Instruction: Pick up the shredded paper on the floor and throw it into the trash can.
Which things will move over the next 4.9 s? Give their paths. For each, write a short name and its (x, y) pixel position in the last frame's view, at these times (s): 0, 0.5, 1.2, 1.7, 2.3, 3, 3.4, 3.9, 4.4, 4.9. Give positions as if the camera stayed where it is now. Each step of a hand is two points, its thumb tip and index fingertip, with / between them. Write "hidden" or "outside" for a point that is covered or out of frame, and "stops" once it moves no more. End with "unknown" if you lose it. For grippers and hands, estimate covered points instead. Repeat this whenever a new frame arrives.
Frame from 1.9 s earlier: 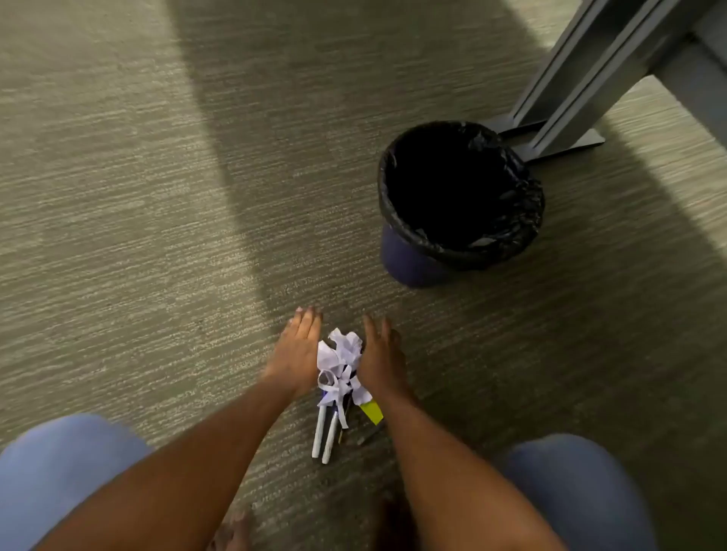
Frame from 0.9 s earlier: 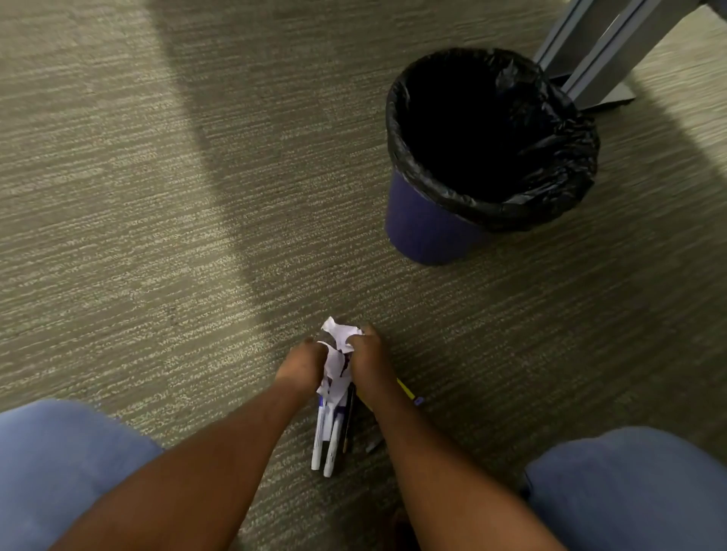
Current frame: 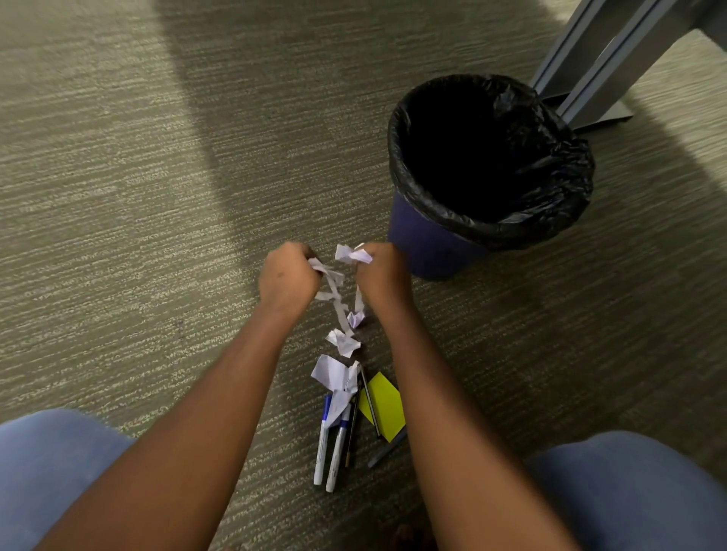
bunch of shredded white paper: (342, 267) (366, 177) (502, 56) (455, 187) hidden hidden hidden hidden hidden hidden
crumpled white paper scrap: hidden (362, 279) (353, 286) (353, 286) (353, 286) (353, 286) (353, 286) (353, 286) (347, 294) (342, 294)
left hand: (314, 266)/(319, 268) (336, 181)/(347, 166) (468, 66)/(488, 58) (456, 117)/(471, 70) (429, 132)/(429, 110) (350, 220)/(343, 202) (337, 276)/(328, 260) (335, 333)/(324, 312) (345, 347)/(324, 325) (345, 343)/(331, 332)
right hand: (365, 263)/(352, 261) (387, 175)/(384, 186) (519, 66)/(501, 62) (497, 112)/(509, 92) (468, 130)/(470, 118) (376, 198)/(371, 202) (369, 257)/(369, 236) (344, 308)/(351, 271) (355, 307)/(348, 290) (352, 305)/(349, 305)

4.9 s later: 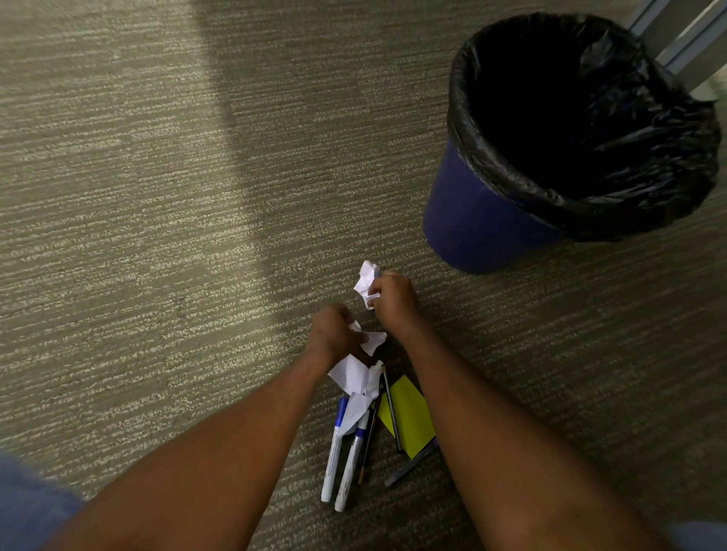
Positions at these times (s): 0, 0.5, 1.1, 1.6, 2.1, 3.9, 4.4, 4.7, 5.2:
crumpled white paper scrap: (367, 281) (372, 230) (382, 131) (515, 21) (604, 86) hidden hidden hidden hidden
tiny crumpled paper scrap: (371, 300) (376, 251) (381, 163) (490, 68) (576, 129) hidden hidden hidden hidden
torn white paper scrap: (369, 339) (361, 273) (359, 161) (437, 108) (531, 129) hidden hidden hidden hidden
left hand: (368, 339)/(352, 325) (366, 277)/(349, 262) (350, 156)/(353, 140) (425, 108)/(414, 86) (513, 137)/(500, 118) (349, 324)/(333, 313) unknown
right hand: (378, 295)/(374, 294) (383, 249)/(379, 239) (386, 164)/(383, 154) (491, 76)/(491, 61) (576, 133)/(586, 112) (389, 297)/(386, 296) (344, 416)/(361, 359) (344, 431)/(357, 390) (357, 412)/(365, 401)

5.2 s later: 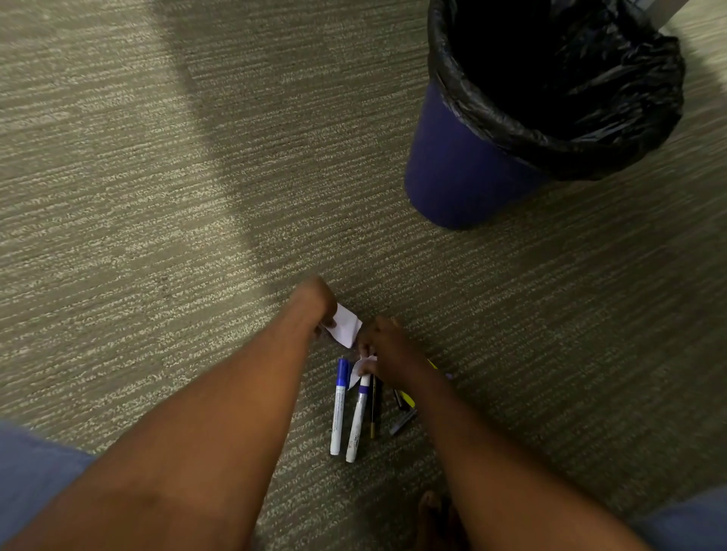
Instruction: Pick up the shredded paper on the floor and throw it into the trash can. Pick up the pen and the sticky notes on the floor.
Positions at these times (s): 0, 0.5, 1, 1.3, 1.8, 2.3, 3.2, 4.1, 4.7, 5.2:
flat square white paper piece: (343, 325) (342, 299) (341, 235) (346, 178) (378, 37) outside hidden hidden hidden hidden
long folded white paper scrap: (361, 369) (362, 335) (367, 254) (375, 202) (429, 90) (539, 54) hidden hidden hidden hidden
left hand: (331, 317)/(320, 332) (329, 297)/(314, 301) (334, 235)/(313, 227) (325, 169)/(320, 165) (350, 45)/(345, 33) (475, 16)/(457, 6) (502, 73)/(508, 46) (393, 238)/(368, 225) unknown
right hand: (357, 371)/(364, 359) (362, 342)/(373, 333) (362, 262)/(378, 255) (371, 211)/(389, 203) (428, 96)/(451, 98) (536, 58)/(565, 60) (566, 80)/(607, 54) (424, 207)/(424, 196) (405, 299)/(402, 298) (380, 353)/(395, 340)

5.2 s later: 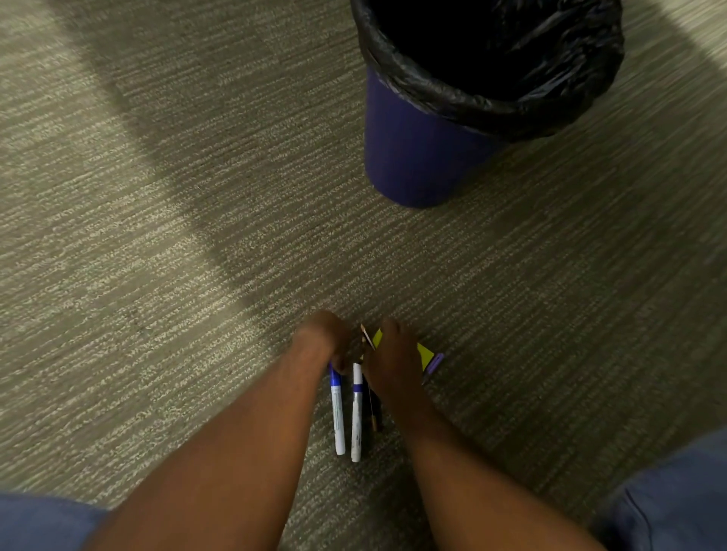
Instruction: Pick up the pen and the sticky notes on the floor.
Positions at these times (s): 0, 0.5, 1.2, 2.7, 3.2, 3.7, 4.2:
pair of white and blue markers: (348, 410) (347, 417) (346, 410) (363, 345) (370, 327) (370, 330) (362, 322)
pair of black pencils: (373, 377) (371, 377) (370, 382) (434, 345) (454, 353) (450, 354) (448, 322)
purple-capped pen: (433, 366) (433, 366) (433, 366) (433, 366) (433, 366) (420, 391) (439, 347)
yellow sticky note pad: (412, 353) (412, 353) (412, 353) (412, 353) (404, 352) (405, 355) (403, 333)
left hand: (342, 359)/(328, 351) (368, 412)/(341, 396) (346, 372)/(347, 384) (368, 334)/(360, 326) (399, 362)/(367, 339) (388, 367)/(364, 337) (386, 333)/(366, 313)
right hand: (369, 346)/(381, 330) (360, 353)/(380, 344) (359, 356)/(375, 354) (430, 326)/(445, 320) (441, 351)/(457, 354) (438, 356)/(448, 359) (443, 322)/(446, 321)

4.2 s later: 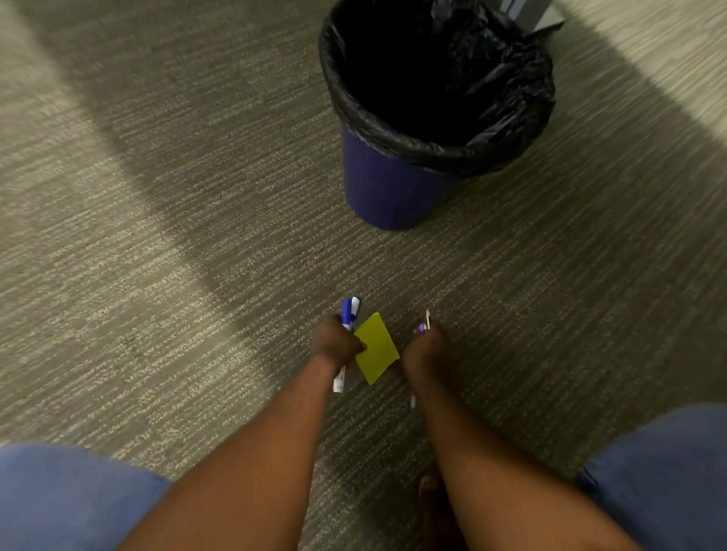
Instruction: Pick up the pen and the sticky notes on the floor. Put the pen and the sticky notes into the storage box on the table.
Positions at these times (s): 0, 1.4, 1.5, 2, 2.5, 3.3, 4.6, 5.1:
pair of black pencils: (425, 335) outside hidden hidden hidden hidden hidden hidden
right hand: (422, 335)/(425, 333) outside unknown

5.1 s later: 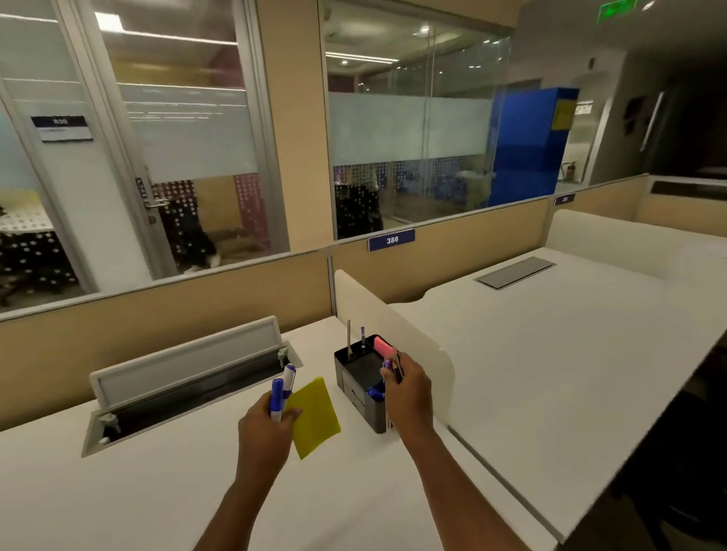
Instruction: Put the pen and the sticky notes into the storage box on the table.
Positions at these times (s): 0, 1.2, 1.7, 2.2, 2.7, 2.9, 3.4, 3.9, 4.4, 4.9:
pair of white and blue markers: (281, 400) (303, 347) (294, 357) (292, 364) (288, 368) (284, 370) (285, 373) (286, 370) (292, 365) (305, 354)
pair of black pencils: (399, 367) (391, 300) (371, 312) (371, 311) (353, 313) (349, 315) (342, 327) (336, 338) stops
purple-capped pen: (387, 381) (378, 319) (366, 330) stops
yellow sticky note pad: (311, 417) (326, 357) (316, 368) (314, 374) (310, 377) (306, 380) (307, 383) (309, 380) (317, 374) (328, 363)
left hand: (297, 406)/(284, 395) (317, 350)/(304, 345) (307, 361)/(291, 355) (304, 366)/(289, 360) (299, 369)/(283, 364) (295, 372)/(279, 367) (295, 375)/(280, 372) (297, 372)/(281, 367) (304, 365)/(287, 362) (316, 355)/(299, 351)
right hand: (386, 366)/(389, 357) (385, 308)/(383, 308) (368, 318)/(367, 318) (368, 313)/(368, 317) (346, 296)/(341, 302) (342, 301)/(336, 307) (332, 325)/(332, 327) (332, 322)/(332, 321) (315, 357)/(308, 345) (331, 345)/(324, 340)

